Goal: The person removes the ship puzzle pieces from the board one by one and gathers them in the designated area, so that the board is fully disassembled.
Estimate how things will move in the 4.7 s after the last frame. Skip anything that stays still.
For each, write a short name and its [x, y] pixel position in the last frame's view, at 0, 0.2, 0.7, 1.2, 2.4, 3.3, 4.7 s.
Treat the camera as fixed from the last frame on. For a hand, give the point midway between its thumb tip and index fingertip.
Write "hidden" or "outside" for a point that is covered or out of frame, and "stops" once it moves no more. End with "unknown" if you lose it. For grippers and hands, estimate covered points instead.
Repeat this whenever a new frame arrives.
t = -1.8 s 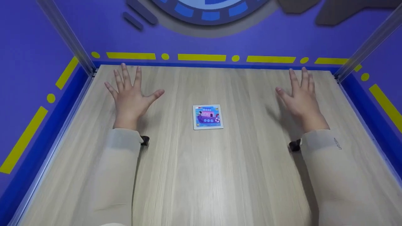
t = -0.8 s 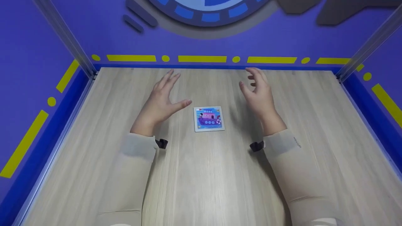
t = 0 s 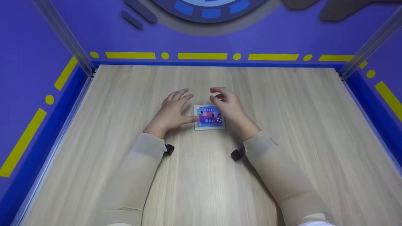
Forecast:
left hand: [198, 109] [199, 114] [200, 120] [202, 123] unknown
right hand: [213, 96] [211, 102] [207, 112] [206, 119] [207, 122] [206, 116] [204, 115]

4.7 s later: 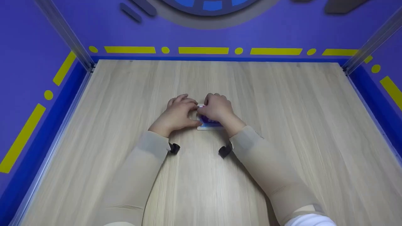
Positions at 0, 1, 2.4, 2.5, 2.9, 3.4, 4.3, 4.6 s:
light blue and white corner puzzle piece: hidden hidden [203, 109] [203, 109] [202, 109] [203, 108] [226, 88] [240, 82]
right hand: [205, 110] [205, 111] [208, 109] [208, 109] [207, 108] [208, 108] [232, 88] [244, 84]

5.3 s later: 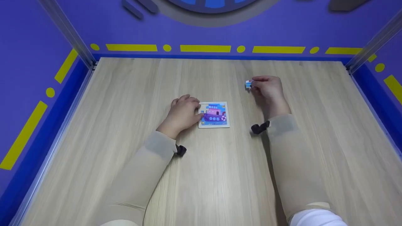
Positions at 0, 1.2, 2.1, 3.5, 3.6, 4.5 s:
right hand: [254, 83] [254, 88] [224, 94] [211, 111] stops

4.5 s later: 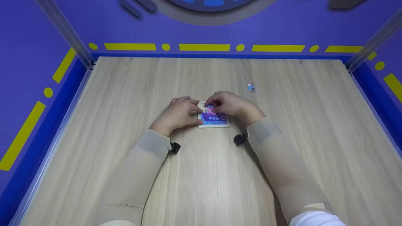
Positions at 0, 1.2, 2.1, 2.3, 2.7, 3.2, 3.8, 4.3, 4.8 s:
blue puzzle piece with ship cabin windows: [211, 107] [212, 105] [211, 103] [214, 100] [228, 85] [241, 84] [260, 84] [262, 86] [264, 87]
right hand: [210, 111] [212, 108] [212, 106] [215, 102] [229, 89] [243, 88] [263, 86] [266, 88] [266, 89]

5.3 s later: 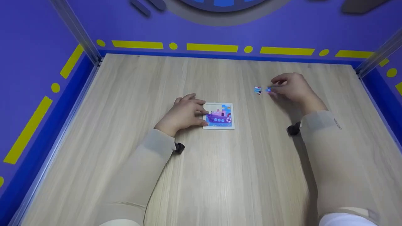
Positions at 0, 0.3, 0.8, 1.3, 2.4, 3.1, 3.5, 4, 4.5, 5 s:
right hand: [272, 88] [265, 84] [248, 79] [236, 91] [228, 110] [227, 114] [227, 114] [228, 110] stops

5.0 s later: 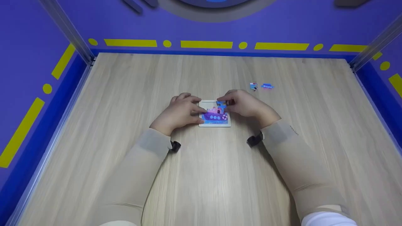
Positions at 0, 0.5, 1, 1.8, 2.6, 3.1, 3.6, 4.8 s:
blue sky corner puzzle piece: [222, 105] [225, 101] [244, 85] [277, 74] [281, 85] stops
right hand: [222, 107] [226, 102] [246, 86] [281, 75] [285, 84] [287, 87] [286, 83] [244, 82]

